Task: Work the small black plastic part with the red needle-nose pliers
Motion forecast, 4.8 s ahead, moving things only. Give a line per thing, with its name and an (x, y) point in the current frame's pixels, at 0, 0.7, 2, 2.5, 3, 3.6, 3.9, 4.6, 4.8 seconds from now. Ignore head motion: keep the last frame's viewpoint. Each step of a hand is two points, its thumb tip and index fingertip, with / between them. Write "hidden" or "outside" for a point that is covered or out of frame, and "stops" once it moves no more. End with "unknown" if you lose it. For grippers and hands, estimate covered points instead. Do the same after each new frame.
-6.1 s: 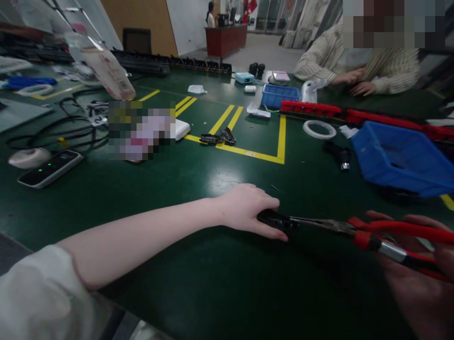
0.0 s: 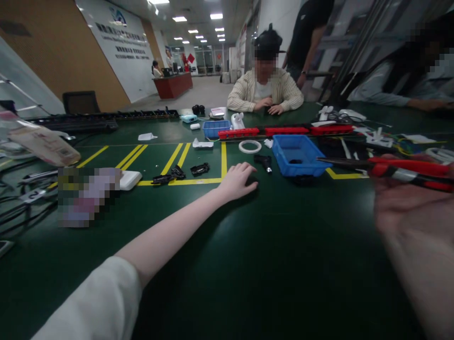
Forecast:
red needle-nose pliers: hidden (351, 171) (262, 200) (264, 201) (265, 208) (268, 216) (269, 218) (270, 219) (267, 215)
small black plastic part: hidden (294, 195) (232, 221) (228, 220) (231, 227) (230, 227) (231, 228) (226, 232) (227, 232)
left hand: (256, 183)/(255, 173) (290, 200)/(293, 196) (228, 227)/(231, 219) (227, 223)/(226, 222) (226, 229)/(231, 229) (224, 232)/(231, 231) (223, 233)/(231, 231) (228, 242)/(230, 227) (230, 242)/(234, 222)

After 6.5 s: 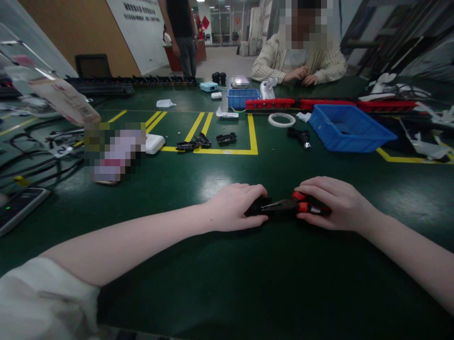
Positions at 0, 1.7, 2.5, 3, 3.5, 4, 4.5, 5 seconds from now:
red needle-nose pliers: (300, 202) (304, 186) (304, 186) (300, 193) (296, 203) (294, 209) (296, 206) (291, 206)
left hand: (266, 220)/(265, 202) (256, 258)/(267, 248) unknown
right hand: (299, 213)/(295, 195) (307, 183)/(301, 182) (292, 196)/(294, 174) (298, 192)/(301, 192) (294, 199)/(294, 200) (290, 202)/(291, 204) (292, 197)/(291, 201) (289, 200)/(292, 205)

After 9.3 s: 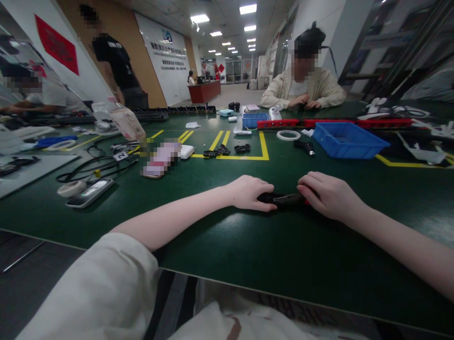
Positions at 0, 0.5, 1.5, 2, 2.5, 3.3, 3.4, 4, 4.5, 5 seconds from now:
red needle-nose pliers: (301, 196) (302, 196) (307, 191) (313, 190) (304, 195) (306, 195) stops
right hand: (298, 188)/(300, 191) (299, 187)/(300, 191) (307, 191)/(303, 186) (313, 187)/(313, 185) (305, 192)/(304, 191) (307, 190)/(306, 192) (307, 190)/(306, 191) (307, 190)/(307, 191) stops

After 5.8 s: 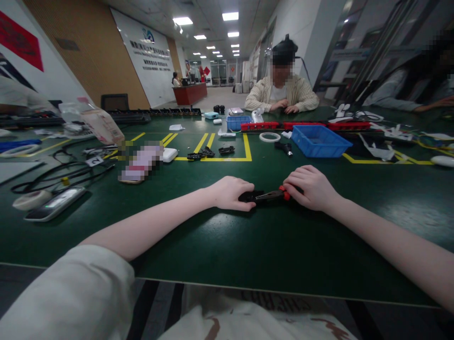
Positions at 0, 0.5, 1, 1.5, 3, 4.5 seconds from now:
left hand: (254, 206)/(245, 199) (253, 205)/(244, 199) (253, 207)/(244, 200) (254, 206)/(244, 199) (253, 206)/(244, 200) (257, 211)/(270, 190)
right hand: (284, 186)/(285, 189) (287, 185)/(288, 188) (286, 185)/(285, 186) (284, 186)/(286, 190) (282, 188)/(284, 192) (281, 200)/(287, 190)

